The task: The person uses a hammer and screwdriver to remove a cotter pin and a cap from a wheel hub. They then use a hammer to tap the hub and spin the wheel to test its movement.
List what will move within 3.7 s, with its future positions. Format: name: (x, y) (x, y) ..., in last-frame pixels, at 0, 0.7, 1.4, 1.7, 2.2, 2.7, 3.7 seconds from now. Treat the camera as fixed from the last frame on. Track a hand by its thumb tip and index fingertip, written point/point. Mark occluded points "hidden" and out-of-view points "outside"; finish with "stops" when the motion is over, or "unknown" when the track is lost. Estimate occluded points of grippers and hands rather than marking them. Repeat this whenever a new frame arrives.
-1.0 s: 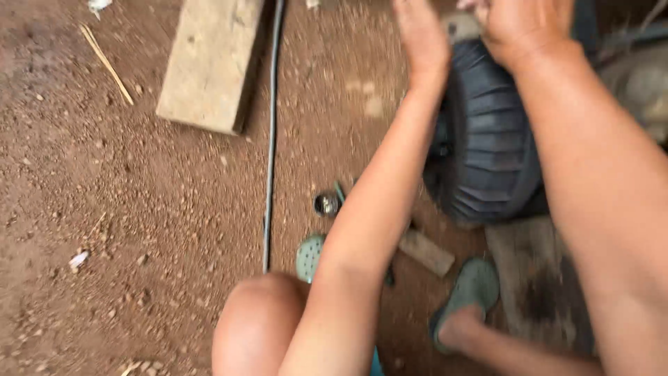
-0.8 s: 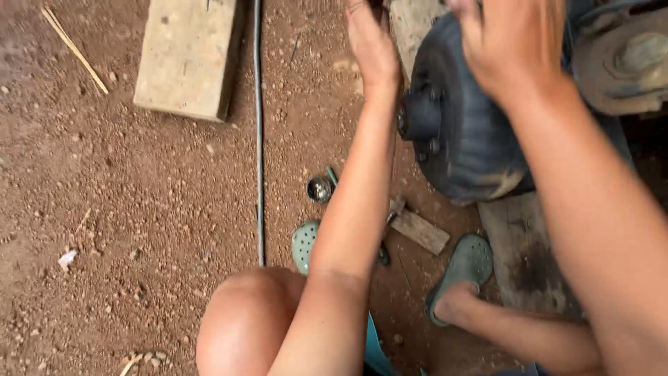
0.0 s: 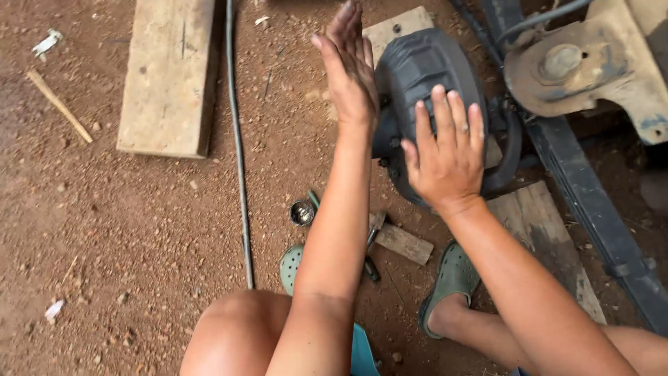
dark ribbed brake drum with wheel hub: (428, 117) (422, 99) (420, 95) (424, 102) (430, 102) (422, 95) (419, 114)
left hand: (316, 48)/(347, 9) (335, 70)/(363, 45) (295, 52)/(326, 16) (353, 83)/(377, 52) (338, 53)/(372, 16) (295, 65)/(329, 26) (295, 77)/(325, 47)
right hand: (408, 141)/(423, 105) (400, 140)/(417, 98) outside (407, 167)/(423, 126) (413, 130)/(423, 88) outside (393, 65)/(395, 42)

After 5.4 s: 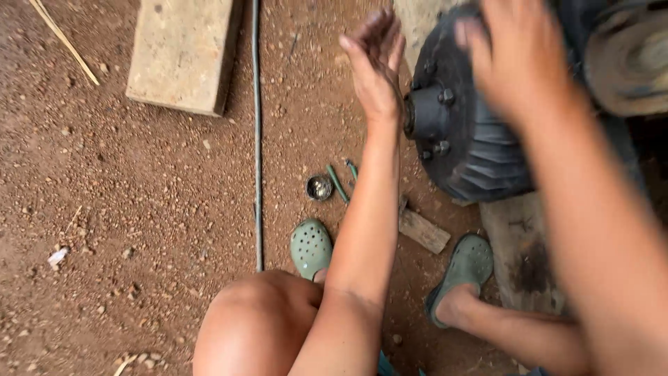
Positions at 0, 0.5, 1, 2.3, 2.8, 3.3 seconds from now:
dark ribbed brake drum with wheel hub: hidden (487, 96) (477, 107) hidden hidden (465, 106)
left hand: (342, 46)/(378, 14) (341, 45)/(383, 12) (323, 50)/(362, 17) (335, 61)/(371, 40) (331, 63)/(367, 43) (327, 70)/(363, 47)

